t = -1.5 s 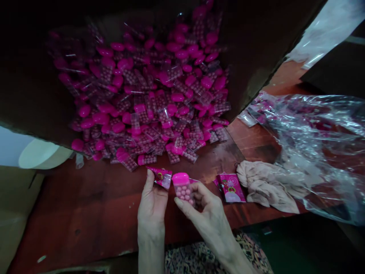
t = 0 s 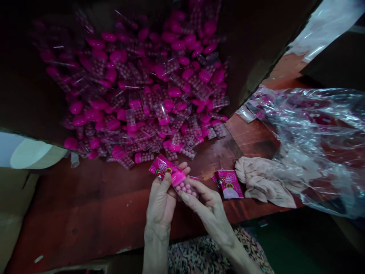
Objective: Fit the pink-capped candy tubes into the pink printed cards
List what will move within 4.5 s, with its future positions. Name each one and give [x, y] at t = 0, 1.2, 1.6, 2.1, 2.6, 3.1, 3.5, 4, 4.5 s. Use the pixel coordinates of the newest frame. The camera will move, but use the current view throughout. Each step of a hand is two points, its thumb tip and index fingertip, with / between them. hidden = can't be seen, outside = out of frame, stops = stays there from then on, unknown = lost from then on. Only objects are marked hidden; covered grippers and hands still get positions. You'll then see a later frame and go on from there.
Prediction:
pink printed card sleeve: [163, 167] [172, 174] [169, 175] [165, 174] [162, 176] [163, 180] [166, 180] [170, 182] [166, 186]
pink-capped clear candy tube: [182, 184] [185, 192] [182, 192] [177, 193] [174, 192] [172, 197] [175, 198] [175, 199] [171, 198]
left hand: [172, 169]/[176, 165] [178, 182]/[187, 176] [176, 181]/[187, 177] [170, 183]/[183, 180] [166, 182]/[179, 178] [167, 186]/[178, 179] [167, 188]/[176, 188] [169, 190]/[189, 190] [164, 183]/[176, 183]
right hand: [183, 193]/[178, 182] [180, 198]/[176, 192] [177, 198]/[175, 196] [177, 202]/[178, 193] [176, 199]/[177, 198] [177, 198]/[178, 199] [169, 209]/[178, 188] [172, 216]/[177, 177] [172, 216]/[178, 184]

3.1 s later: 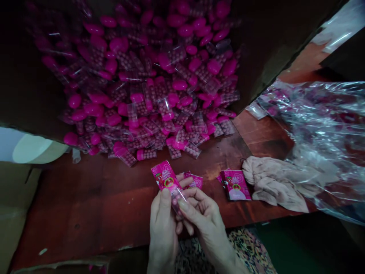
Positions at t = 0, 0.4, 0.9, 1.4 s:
pink printed card sleeve: [166, 180] [169, 180] [173, 182] [170, 187]
left hand: [170, 187]/[181, 179] [170, 189]/[180, 189] [172, 191]/[193, 192] [167, 184]/[179, 183]
right hand: [181, 200]/[182, 201] [172, 211]/[181, 189] [176, 220]/[181, 179] [175, 219]/[182, 186]

